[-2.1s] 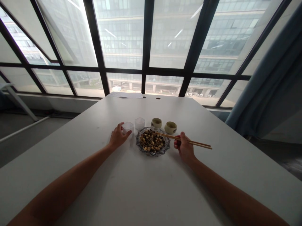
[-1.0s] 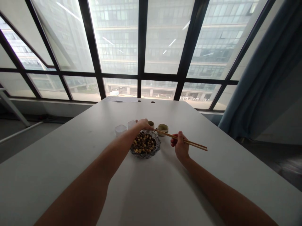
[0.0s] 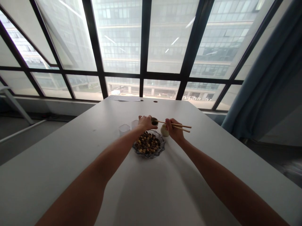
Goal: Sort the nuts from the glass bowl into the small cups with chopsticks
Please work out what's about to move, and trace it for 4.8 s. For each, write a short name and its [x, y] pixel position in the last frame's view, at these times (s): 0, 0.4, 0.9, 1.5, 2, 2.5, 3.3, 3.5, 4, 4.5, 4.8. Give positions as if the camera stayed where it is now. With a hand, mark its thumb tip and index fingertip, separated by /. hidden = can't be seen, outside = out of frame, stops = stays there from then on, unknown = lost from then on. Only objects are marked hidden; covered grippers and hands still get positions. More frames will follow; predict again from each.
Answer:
pair of wooden chopsticks: [174, 126] [185, 133] [176, 144] [173, 137] [179, 141] [178, 142] [177, 148] [177, 146] [180, 143] stops
left hand: [158, 128]/[151, 119] [158, 128]/[151, 123] [140, 124]/[138, 119] [127, 132]/[121, 125] [129, 133]/[123, 128] [130, 134]/[125, 129] [130, 133]/[125, 127] stops
right hand: [166, 119]/[167, 127] [177, 123]/[172, 132] [169, 136]/[166, 143] [167, 129]/[164, 135] [175, 131]/[170, 138] [176, 133]/[172, 140] [170, 138]/[166, 145] [171, 137]/[167, 143] [176, 134]/[172, 141] [178, 131]/[174, 139] [178, 132]/[173, 139]

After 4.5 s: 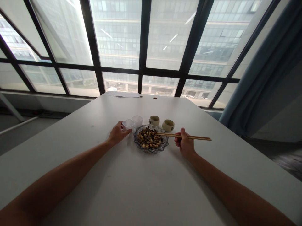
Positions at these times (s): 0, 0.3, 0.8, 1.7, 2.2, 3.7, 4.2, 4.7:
left hand: [131, 130]/[125, 122] [132, 130]/[126, 122] [129, 131]/[127, 121] [130, 132]/[127, 121] [129, 131]/[128, 121] [140, 123]/[136, 111] [145, 121]/[137, 110] [157, 127]/[153, 119]

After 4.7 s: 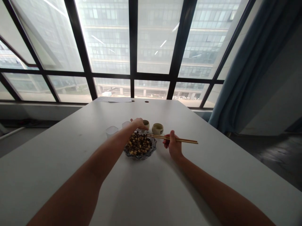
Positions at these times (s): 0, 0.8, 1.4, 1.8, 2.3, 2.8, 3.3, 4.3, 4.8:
pair of wooden chopsticks: [172, 139] [167, 127] [167, 131] [168, 132] [168, 137] [167, 137] [166, 141] [163, 142] [171, 130]
left hand: [148, 131]/[143, 123] [148, 129]/[144, 120] [148, 125]/[142, 119] [118, 129]/[114, 122] [119, 134]/[112, 125] [119, 136]/[117, 125] stops
right hand: [173, 130]/[166, 137] [160, 120]/[158, 126] [160, 124]/[158, 133] [161, 125]/[158, 134] [167, 128]/[162, 135] [166, 129]/[161, 136] [158, 134]/[157, 140] [148, 138]/[159, 147] [164, 120]/[162, 132]

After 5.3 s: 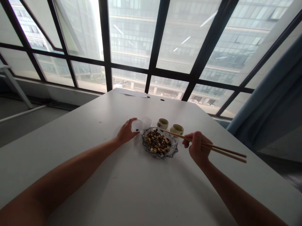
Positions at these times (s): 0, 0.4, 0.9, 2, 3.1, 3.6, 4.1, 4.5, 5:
pair of wooden chopsticks: [201, 144] [158, 130] [184, 133] [193, 136] [186, 139] [187, 141] [185, 131] [179, 136] [184, 132]
right hand: [195, 131]/[184, 138] [145, 124]/[150, 132] [175, 123]/[171, 136] [180, 128]/[177, 139] [174, 134]/[174, 144] [175, 130]/[170, 137] [175, 121]/[169, 130] [167, 132]/[169, 139] [172, 128]/[174, 137]

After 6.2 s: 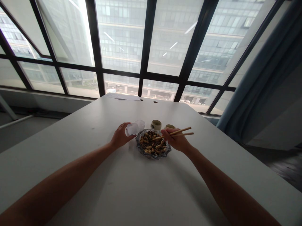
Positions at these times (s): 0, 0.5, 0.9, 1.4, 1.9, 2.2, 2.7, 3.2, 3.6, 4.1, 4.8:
pair of wooden chopsticks: [173, 134] [173, 134] [175, 131] [178, 126] [180, 126] [178, 128] [170, 130] [176, 139] [174, 138] [177, 138] [176, 146]
left hand: [135, 135]/[132, 124] [135, 135]/[132, 124] [135, 135]/[132, 124] [135, 135]/[132, 124] [135, 135]/[132, 124] [135, 135]/[132, 124] [135, 135]/[132, 124] [135, 135]/[131, 124] [135, 135]/[131, 124] [131, 132]/[126, 120] [133, 128]/[131, 119]
right hand: [161, 131]/[165, 140] [162, 130]/[165, 139] [167, 125]/[167, 134] [178, 116]/[177, 125] [180, 116]/[177, 125] [175, 119]/[170, 127] [163, 122]/[159, 128] [172, 131]/[167, 137] [169, 131]/[165, 137] [178, 129]/[173, 136] [169, 137]/[167, 145]

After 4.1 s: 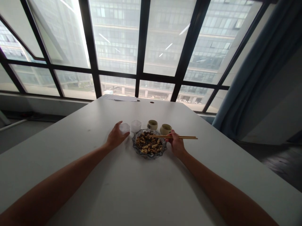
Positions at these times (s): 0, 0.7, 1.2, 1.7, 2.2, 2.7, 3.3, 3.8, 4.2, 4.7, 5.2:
pair of wooden chopsticks: [173, 137] [172, 145] [170, 146] [171, 145] [178, 138] [177, 138] [180, 135] [173, 137] [170, 137] [168, 141] [166, 140]
left hand: [128, 132]/[122, 122] [130, 129]/[127, 120] [140, 126]/[135, 117] [138, 125]/[137, 114] [155, 126]/[150, 117] [155, 128]/[156, 117] [156, 129]/[151, 120] [151, 122]/[147, 117] [125, 127]/[118, 120] [127, 132]/[121, 124] [128, 133]/[122, 124]
right hand: [173, 128]/[169, 136] [165, 136]/[163, 145] [162, 139]/[162, 147] [164, 138]/[163, 145] [173, 131]/[170, 137] [171, 132]/[169, 135] [180, 127]/[172, 134] [166, 131]/[164, 138] [164, 132]/[162, 138] [160, 135]/[159, 142] [156, 137]/[156, 139]

